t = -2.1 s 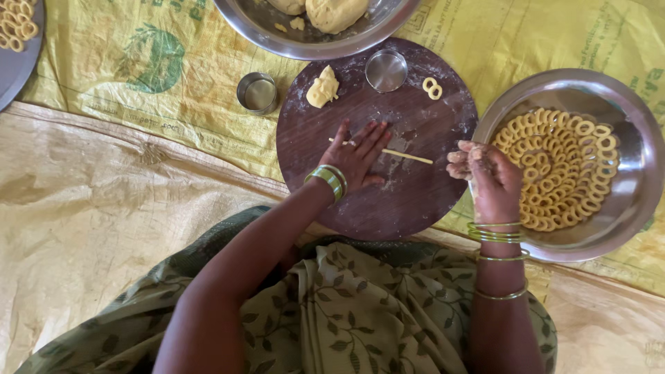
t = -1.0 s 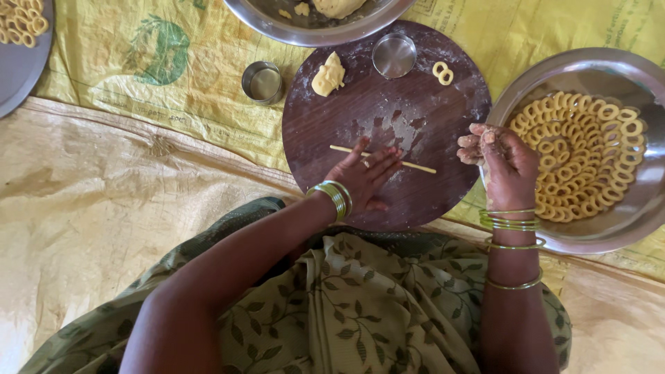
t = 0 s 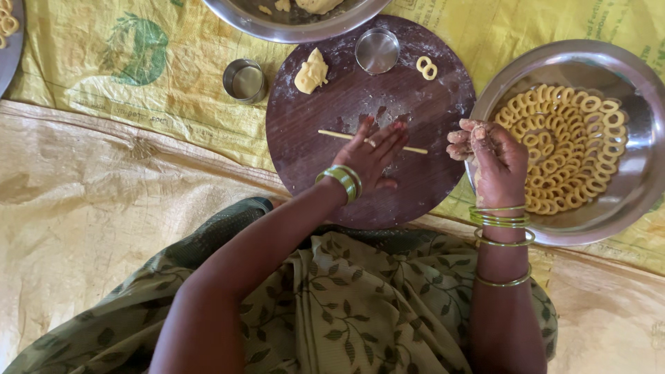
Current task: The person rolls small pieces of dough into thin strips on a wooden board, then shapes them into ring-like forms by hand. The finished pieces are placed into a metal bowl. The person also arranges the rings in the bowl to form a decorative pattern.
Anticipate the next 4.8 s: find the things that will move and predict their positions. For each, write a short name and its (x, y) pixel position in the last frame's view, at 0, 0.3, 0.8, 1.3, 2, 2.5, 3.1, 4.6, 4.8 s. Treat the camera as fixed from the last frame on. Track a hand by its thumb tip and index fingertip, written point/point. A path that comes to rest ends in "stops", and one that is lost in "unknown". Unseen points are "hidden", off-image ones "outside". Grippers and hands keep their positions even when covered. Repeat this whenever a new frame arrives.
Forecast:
thin yellow dough strip: (372, 141) (371, 147) (372, 144) (373, 143) (373, 148) (369, 154) (378, 134) (380, 121) (381, 137)
left hand: (399, 186)/(407, 137) (392, 198)/(405, 150) (426, 192)/(436, 146) (410, 177)/(409, 130) (417, 205)/(426, 154) (414, 221)/(419, 167) (412, 204)/(415, 150) (381, 151)/(377, 105) (374, 184)/(374, 135)

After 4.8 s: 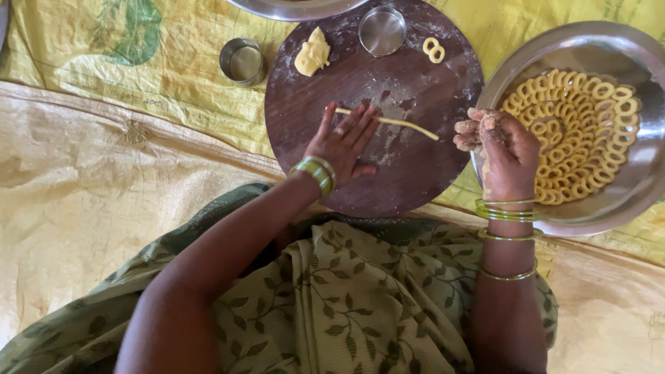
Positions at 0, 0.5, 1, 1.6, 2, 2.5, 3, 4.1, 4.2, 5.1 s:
thin yellow dough strip: (388, 121) (388, 116) (388, 121) (386, 134) (386, 134) (380, 137) (385, 128) (397, 145) (396, 146) (357, 117)
left hand: (378, 169)/(380, 119) (392, 161)/(395, 111) (388, 171)/(395, 123) (382, 195)/(386, 146) (378, 181)/(375, 132) (367, 180)/(356, 133) (374, 165)/(364, 116) (269, 174)/(262, 120) (284, 188)/(272, 135) (409, 213)/(404, 206)
right hand: (486, 122)/(480, 119) (485, 123)/(477, 119) (483, 121)/(472, 117) (485, 122)/(476, 118) (485, 121)/(475, 118) (489, 121)/(477, 117) (490, 121)/(479, 116) (349, 144)/(350, 132) (344, 142)/(344, 129) (324, 86)/(325, 80)

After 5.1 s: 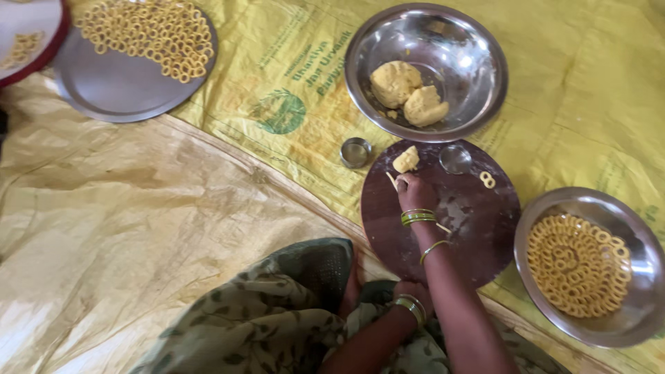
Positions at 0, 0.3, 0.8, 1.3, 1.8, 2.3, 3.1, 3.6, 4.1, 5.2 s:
thin yellow dough strip: (416, 206) (420, 209) (415, 208) (443, 232) (453, 230) (444, 221) (448, 218) (437, 219) (429, 230) (440, 211)
left hand: (436, 296)/(429, 291) (435, 299)/(430, 299) (457, 290)/(458, 286) (436, 220)/(443, 220) (452, 221)/(451, 220) (441, 217)/(440, 212) (438, 220)/(437, 219) (421, 230)/(416, 222) (412, 223)/(440, 199) (419, 225)/(392, 181)
right hand: (397, 180)/(398, 176) (389, 176)/(393, 172) (461, 206)/(464, 197) (462, 233)/(460, 226) (463, 236)/(469, 223) (464, 241)/(460, 230) (448, 238)/(449, 228) (451, 237)/(451, 225) (427, 240)/(442, 212) (454, 227)/(463, 218)

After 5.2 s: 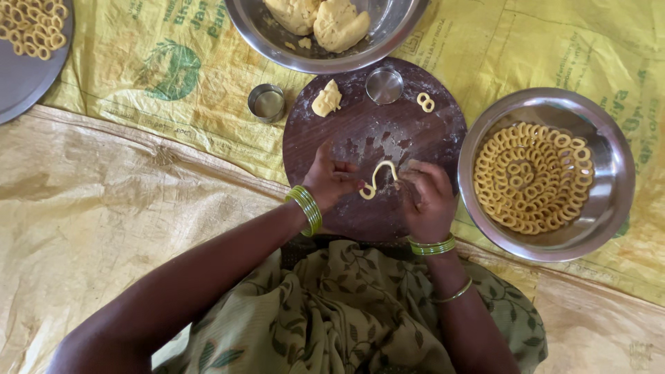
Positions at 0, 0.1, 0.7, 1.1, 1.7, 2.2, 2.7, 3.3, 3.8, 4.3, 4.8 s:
left hand: (361, 185)/(327, 137) (363, 183)/(327, 142) (373, 186)/(346, 143) (377, 192)/(359, 141) (375, 184)/(358, 135) (371, 184)/(358, 128) (379, 188)/(365, 137) (381, 193)/(372, 137) (386, 197)/(379, 137) (353, 178)/(336, 136) (346, 155)/(340, 133)
right hand: (396, 183)/(403, 171) (399, 182)/(408, 172) (383, 194)/(384, 183) (382, 201)/(384, 181) (391, 194)/(392, 182) (406, 186)/(405, 173) (397, 196)/(398, 180) (392, 196)/(391, 185) (394, 195)/(390, 183) (410, 173)/(406, 165) (377, 187)/(369, 184)

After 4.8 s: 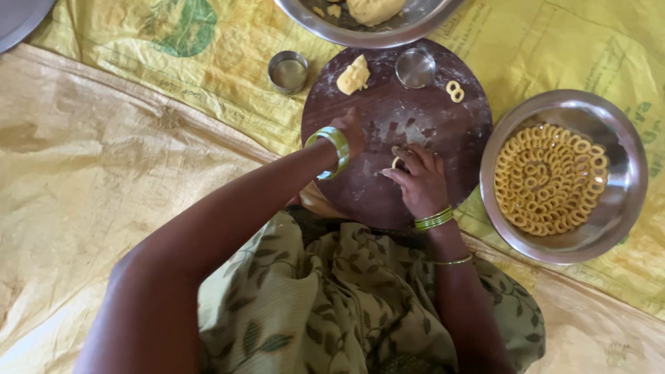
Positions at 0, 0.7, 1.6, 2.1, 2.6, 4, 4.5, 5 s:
thin yellow dough strip: (397, 161) (386, 168) (400, 169) (401, 176) (408, 174) (409, 156) stops
small yellow dough ring: hidden hidden hidden hidden (389, 193) (383, 168) (395, 182) (394, 178)
left hand: (361, 139)/(356, 115) (388, 202)/(400, 176) (400, 166)/(404, 153) (399, 173)/(416, 134) (395, 183)/(421, 143) (375, 166)/(356, 130) (388, 178)/(372, 140) (391, 177)/(376, 143)
right hand: (395, 177)/(387, 172) (409, 182)/(412, 171) (412, 183)/(413, 173) (402, 187)/(405, 171) (402, 189)/(407, 167) (420, 175)/(420, 159) (403, 183)/(405, 171) (416, 177)/(421, 164)

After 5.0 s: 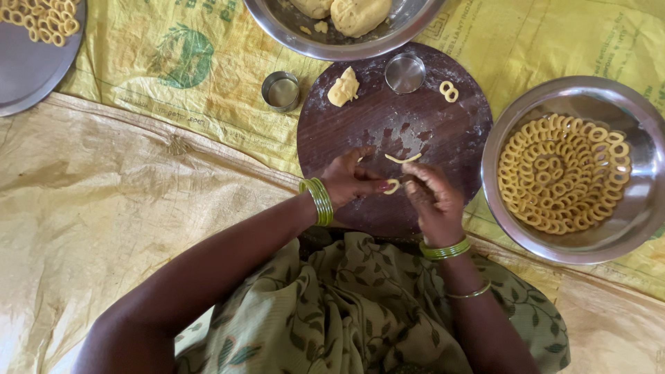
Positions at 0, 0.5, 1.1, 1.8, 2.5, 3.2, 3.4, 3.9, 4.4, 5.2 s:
small yellow dough ring: (391, 186) (390, 170) (388, 170) (385, 171) (383, 173) (393, 198) (382, 182) (388, 172) (394, 181) (394, 175)
left hand: (385, 186)/(371, 152) (379, 172)/(366, 137) (380, 171)/(370, 134) (373, 169)/(366, 125) (374, 176)/(367, 136) (390, 193)/(383, 140) (385, 177)/(377, 133) (380, 170)/(373, 133) (390, 175)/(385, 141) (381, 182)/(372, 137)
right hand: (407, 184)/(410, 170) (411, 182)/(411, 165) (411, 183)/(412, 166) (417, 184)/(416, 171) (407, 189)/(407, 171) (396, 198)/(395, 185) (405, 194)/(403, 178) (408, 188)/(406, 174) (407, 193)/(403, 176) (410, 188)/(405, 174)

